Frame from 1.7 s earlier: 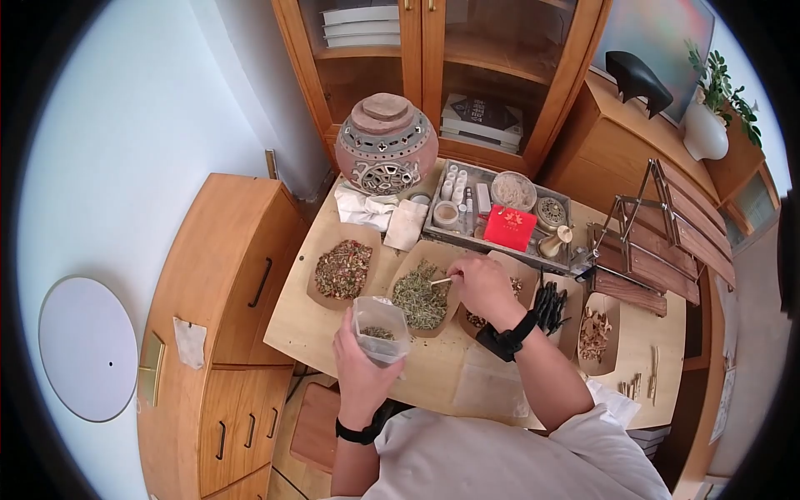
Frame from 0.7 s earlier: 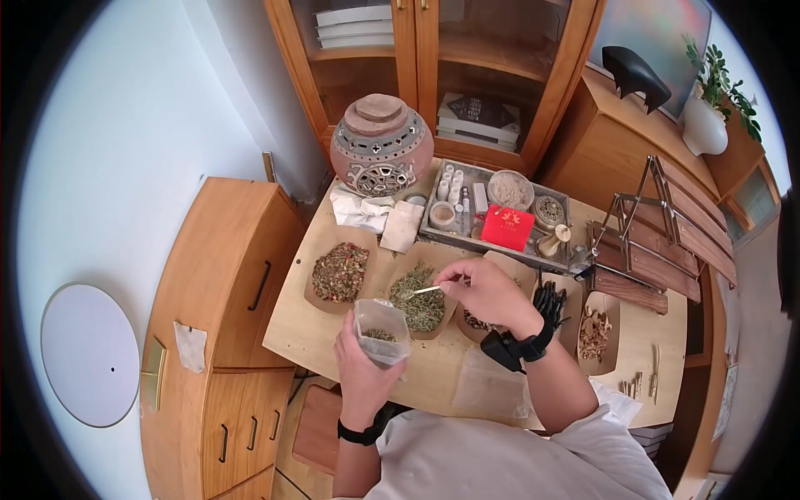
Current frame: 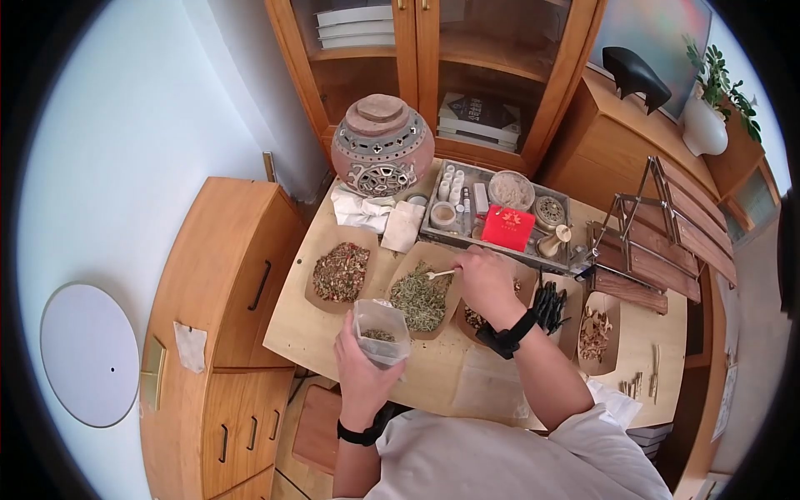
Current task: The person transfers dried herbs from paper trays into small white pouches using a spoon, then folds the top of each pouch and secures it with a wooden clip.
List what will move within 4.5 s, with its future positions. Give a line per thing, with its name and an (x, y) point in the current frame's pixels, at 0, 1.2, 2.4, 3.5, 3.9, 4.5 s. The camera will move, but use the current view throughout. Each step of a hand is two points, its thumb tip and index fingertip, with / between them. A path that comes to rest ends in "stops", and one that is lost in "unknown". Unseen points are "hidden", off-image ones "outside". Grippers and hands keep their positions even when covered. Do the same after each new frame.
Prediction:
small metal spoon: (445, 272) (431, 292) (436, 295) (418, 287) (459, 263) (429, 282)
right hand: (465, 272)/(460, 269) (447, 290)/(442, 286) (448, 292)/(442, 289) (448, 292)/(435, 285) (476, 264)/(472, 261) (440, 278)/(439, 277)

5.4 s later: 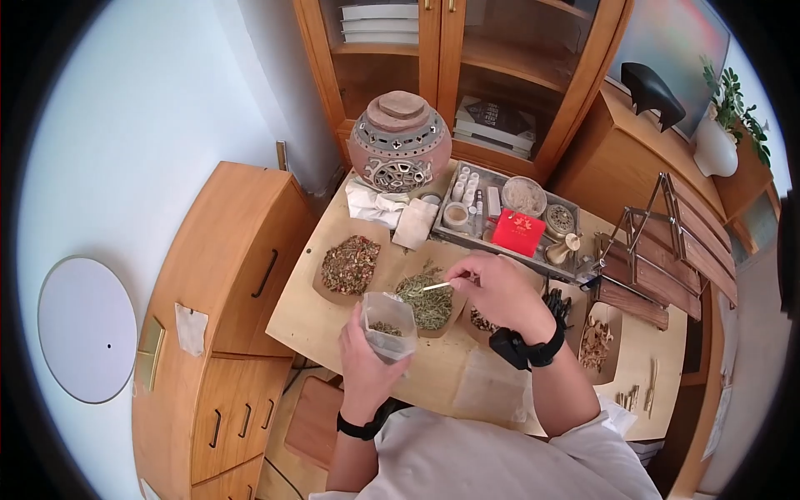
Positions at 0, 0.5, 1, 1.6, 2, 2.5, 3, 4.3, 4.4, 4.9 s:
small metal spoon: (439, 286) (462, 263) (441, 278) (441, 294) (450, 287) (413, 298) (468, 275) (440, 293) (442, 291) (406, 314)
right hand: (454, 286)/(450, 282) (478, 264)/(474, 262) (457, 278)/(452, 277) (454, 292)/(450, 290) (464, 285)/(458, 283) (438, 297)/(436, 292) (484, 272)/(481, 273) (453, 293)/(451, 288) (455, 292)/(453, 287) (438, 310)/(426, 307)

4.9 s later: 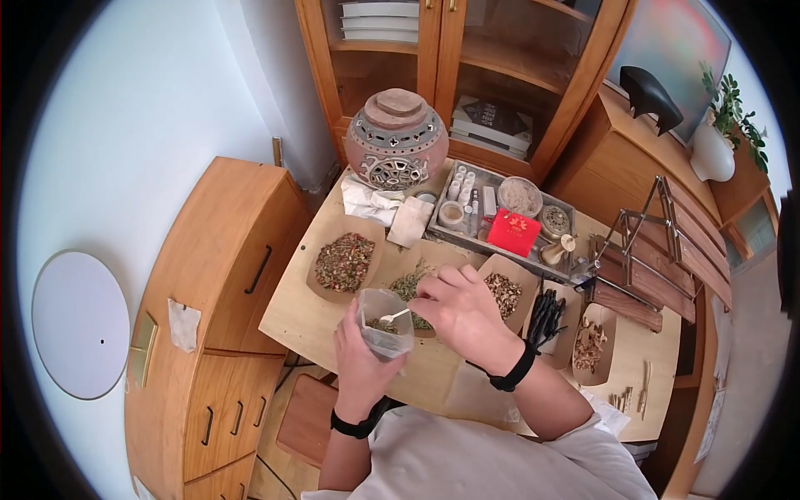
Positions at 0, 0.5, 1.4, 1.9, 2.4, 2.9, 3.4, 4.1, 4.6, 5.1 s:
translucent white herb pouch: (385, 322) (371, 324) (369, 326) (368, 327) (369, 326) (368, 330) (352, 316) (355, 309) (354, 301) (373, 302)
small metal spoon: (400, 312) (425, 270) (425, 285) (433, 283) (440, 285) (458, 284) (465, 286) (449, 290) (439, 293) (444, 280)
right hand: (432, 308)/(420, 305) (452, 270)/(449, 270) (444, 286)/(436, 283) (453, 281)/(443, 279) (460, 282)/(454, 280) (478, 288)/(468, 285) (484, 285)/(483, 285) (463, 288)/(459, 287) (455, 287)/(449, 288) (464, 277)/(459, 276)

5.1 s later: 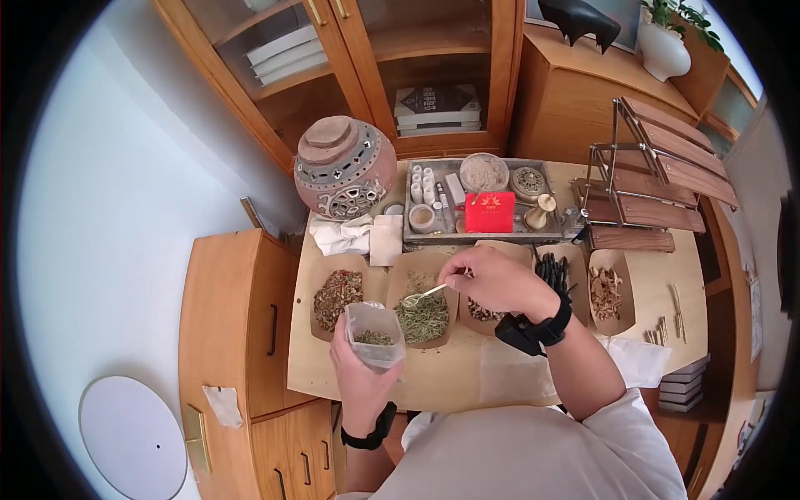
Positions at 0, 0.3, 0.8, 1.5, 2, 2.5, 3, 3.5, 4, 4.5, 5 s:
translucent white herb pouch: (374, 334) (380, 328) (358, 339) (359, 339) (363, 339) (374, 336) (367, 339) (365, 339) (367, 340) (372, 338) (364, 341)
small metal spoon: (430, 291) (387, 320) (452, 283) (431, 300) (431, 294) (382, 324) (455, 285) (441, 303) (436, 305) (412, 304) (435, 313)
left hand: (399, 359)/(340, 318) (406, 352)/(345, 310) (385, 365)/(326, 325) (382, 365)/(326, 324) (390, 364)/(331, 324) (399, 361)/(340, 320) (394, 363)/(335, 325) (391, 364)/(334, 324) (390, 366)/(335, 324) (398, 362)/(339, 323) (392, 365)/(333, 325)
right hand: (449, 281)/(444, 281) (417, 311)/(404, 305) (472, 279)/(468, 274) (442, 293)/(439, 295) (445, 290)/(442, 288) (419, 319)/(404, 314) (477, 282)/(474, 280) (452, 298)/(451, 300) (450, 299)/(447, 299) (435, 299)/(430, 294) (461, 308)/(449, 300)

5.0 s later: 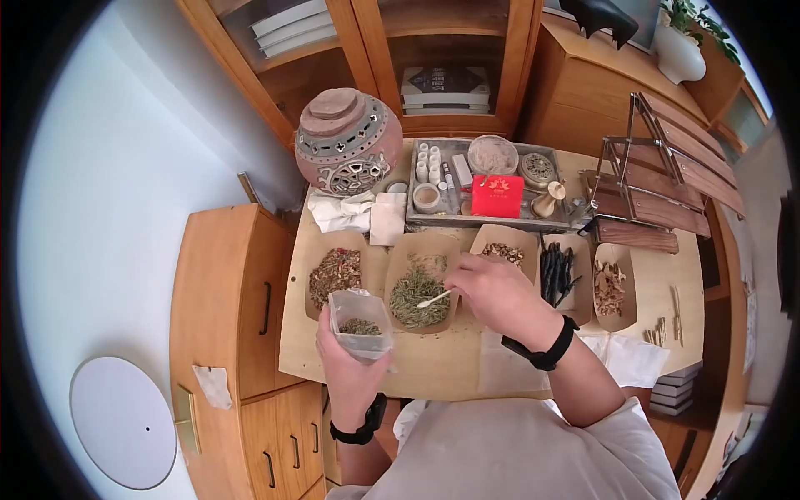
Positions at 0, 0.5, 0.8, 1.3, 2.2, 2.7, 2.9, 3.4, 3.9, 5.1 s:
small metal spoon: (438, 297) (440, 289) (423, 305) (455, 269) (436, 286) (393, 312) (430, 265) (450, 289) (443, 290) (399, 302)
right hand: (466, 293)/(454, 285) (463, 288)/(455, 282) (447, 298)/(441, 295) (474, 267)/(472, 264) (453, 282)/(448, 280) (428, 303)/(415, 295) (459, 276)/(450, 267) (467, 282)/(466, 283) (456, 285)/(452, 286) (427, 296)/(420, 290)

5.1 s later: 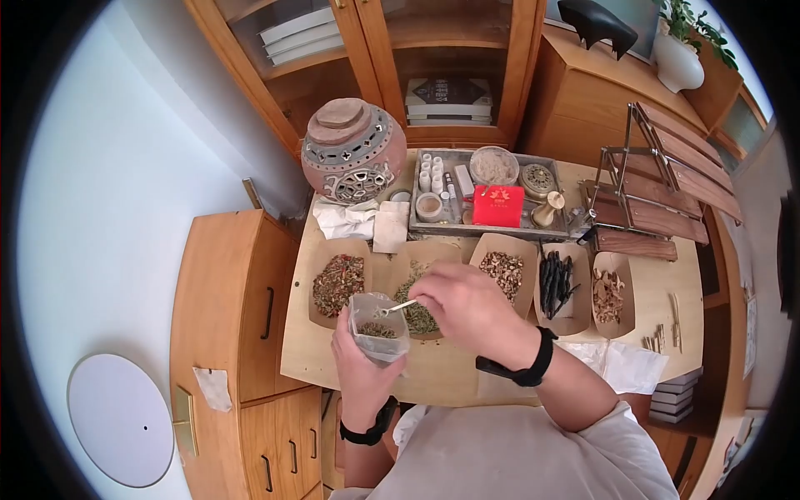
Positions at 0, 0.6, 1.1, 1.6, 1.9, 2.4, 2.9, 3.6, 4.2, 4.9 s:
translucent white herb pouch: (379, 326) (364, 332) (367, 331) (368, 331) (370, 330) (367, 331) (366, 332) (368, 331) (378, 330) (369, 333)
small metal spoon: (401, 306) (449, 270) (435, 291) (434, 290) (431, 285) (448, 260) (433, 282) (434, 290) (390, 319) (446, 290)
right hand: (428, 301)/(422, 295) (466, 264)/(463, 262) (449, 284)/(445, 285) (448, 285)/(445, 284) (449, 281)/(443, 279) (462, 260)/(459, 259) (449, 274)/(446, 275) (448, 284)/(446, 282) (418, 310)/(410, 306) (464, 281)/(462, 282)

